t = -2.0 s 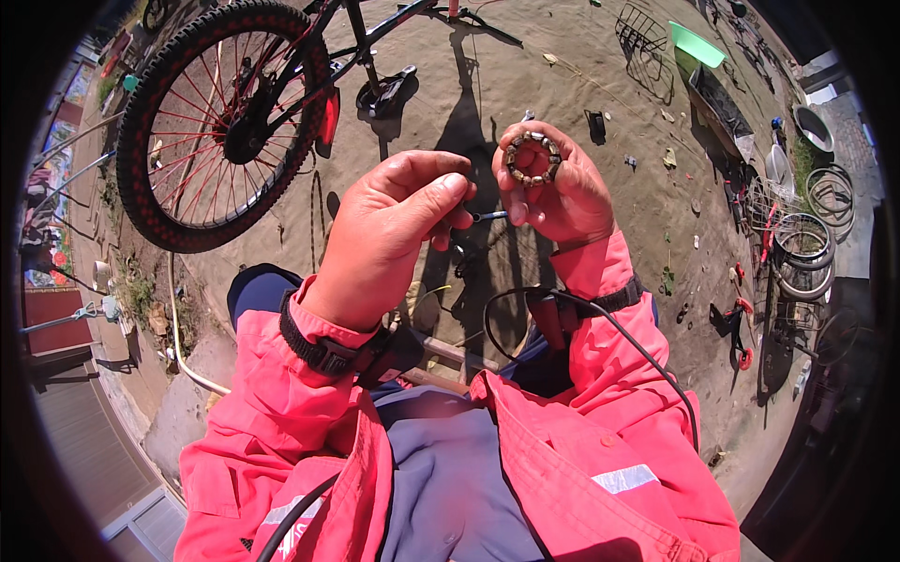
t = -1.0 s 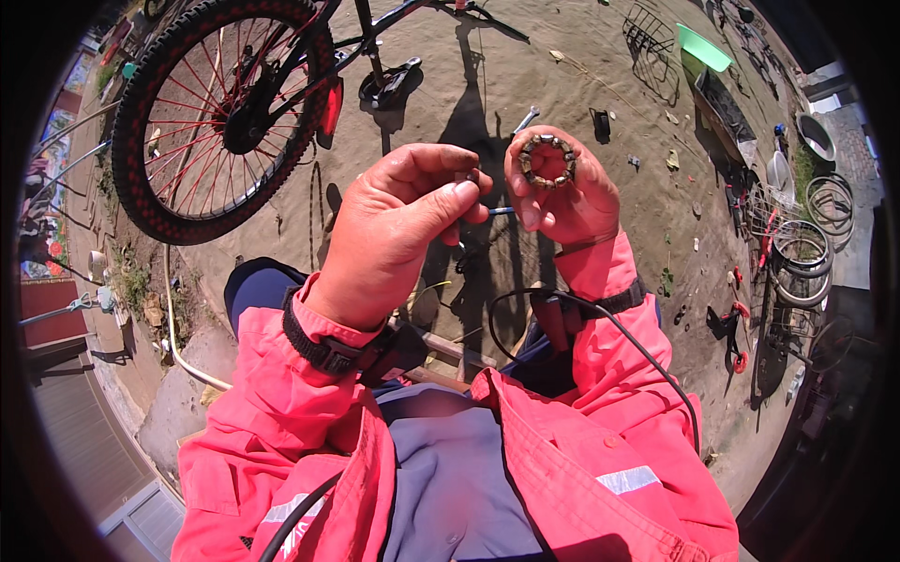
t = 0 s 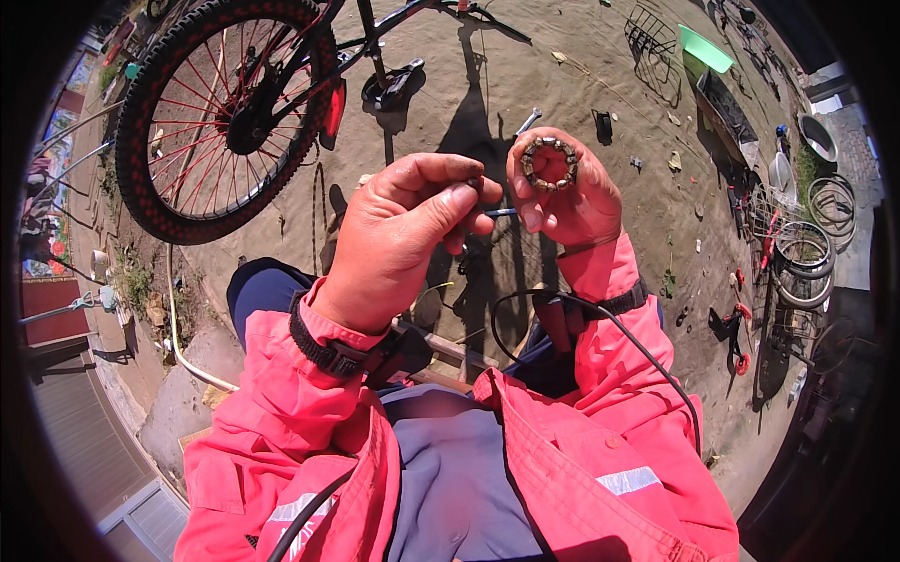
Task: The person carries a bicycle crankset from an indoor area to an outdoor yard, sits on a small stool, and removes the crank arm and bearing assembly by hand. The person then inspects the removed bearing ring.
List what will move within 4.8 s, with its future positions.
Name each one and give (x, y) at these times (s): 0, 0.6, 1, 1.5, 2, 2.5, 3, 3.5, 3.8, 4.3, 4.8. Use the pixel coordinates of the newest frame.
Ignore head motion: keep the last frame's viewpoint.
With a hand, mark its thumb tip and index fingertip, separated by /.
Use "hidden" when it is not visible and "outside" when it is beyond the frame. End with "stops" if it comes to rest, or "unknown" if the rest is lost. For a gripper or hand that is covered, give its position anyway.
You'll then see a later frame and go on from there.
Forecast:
metal ball bearing retainer ring: (550, 164) (548, 165) (546, 166) (547, 166) (551, 167) (548, 169) (545, 171) (523, 184) (513, 194) (509, 201) (506, 207)
small steel bearing ball: (474, 181) (469, 178) (467, 175) (471, 178) (476, 181) (480, 183) (490, 213) (502, 205) hidden hidden hidden
right hand: (597, 166)/(514, 142) (594, 165)/(513, 142) (594, 168)/(513, 141) (595, 170)/(514, 142) (598, 176)/(520, 140) (594, 178)/(523, 139) (583, 189)/(522, 136) (548, 212)/(508, 146) (535, 225)/(497, 157) (527, 232)/(493, 166) (523, 240)/(492, 178)

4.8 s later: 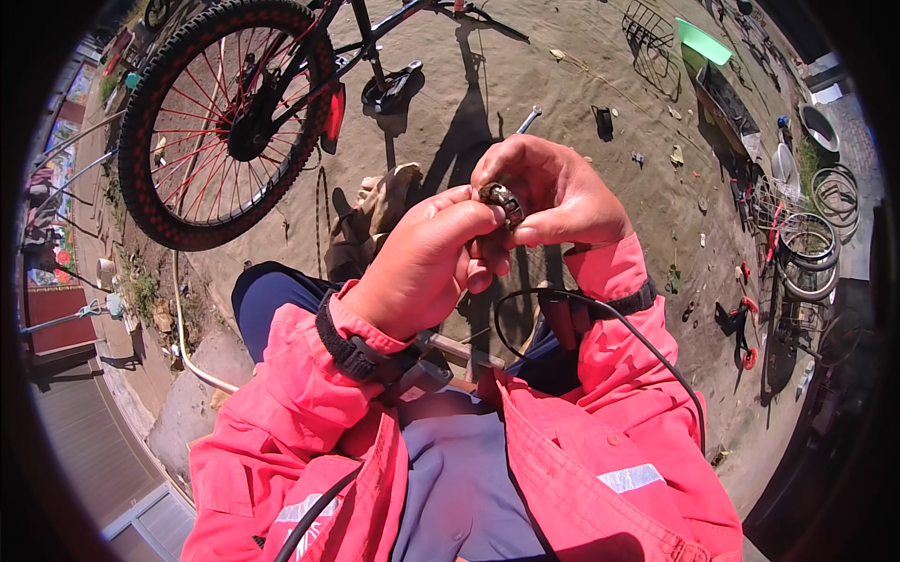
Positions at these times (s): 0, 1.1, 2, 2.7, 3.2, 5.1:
metal ball bearing retainer ring: (501, 205) (527, 190) (520, 186) (521, 182) stops
left hand: (491, 215)/(506, 213) (508, 224)/(517, 202) (515, 219)/(518, 203) (511, 216)/(517, 201) (516, 219)/(519, 196) (512, 219)/(520, 193)
right hand: (519, 238)/(487, 176) (552, 210)/(501, 158) (547, 198)/(494, 156) (549, 193)/(492, 160) (547, 195)/(493, 157) (556, 185)/(489, 159)

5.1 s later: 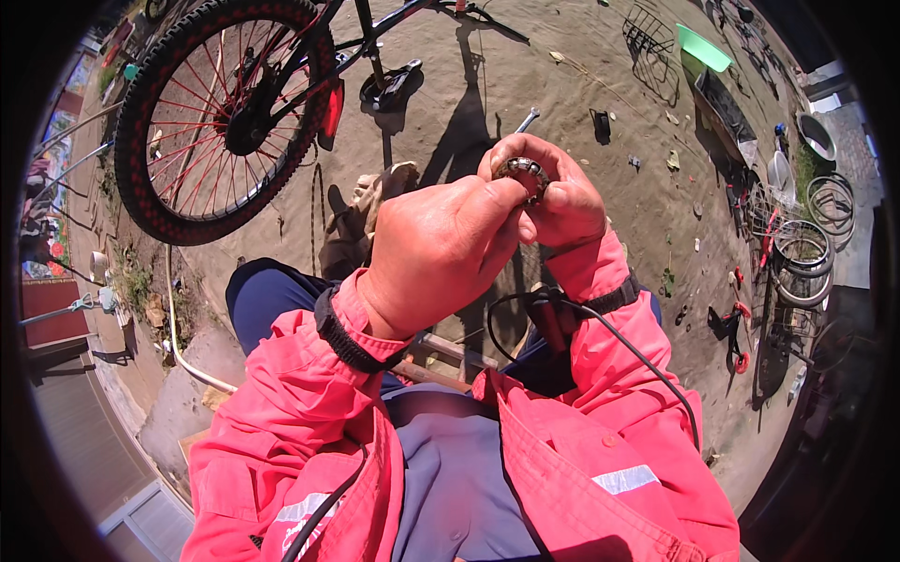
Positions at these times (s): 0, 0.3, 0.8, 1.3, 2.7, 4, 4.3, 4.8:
metal ball bearing retainer ring: (523, 180) (521, 180) (511, 174) (497, 178) (484, 174) (503, 168) (508, 164) (593, 143)
left hand: (513, 220)/(522, 195) (508, 211)/(519, 192) (498, 198)/(482, 192) (475, 191)/(493, 181) (447, 182)/(468, 191) (471, 183)/(512, 180) (470, 190)/(494, 180) (372, 215)/(372, 205)
right hand: (558, 187)/(491, 160) (555, 187)/(490, 158) (536, 190)/(493, 143) (525, 191)/(483, 145) (505, 195)/(461, 141) (527, 184)/(479, 137) (533, 176)/(489, 129) (613, 169)/(573, 107)

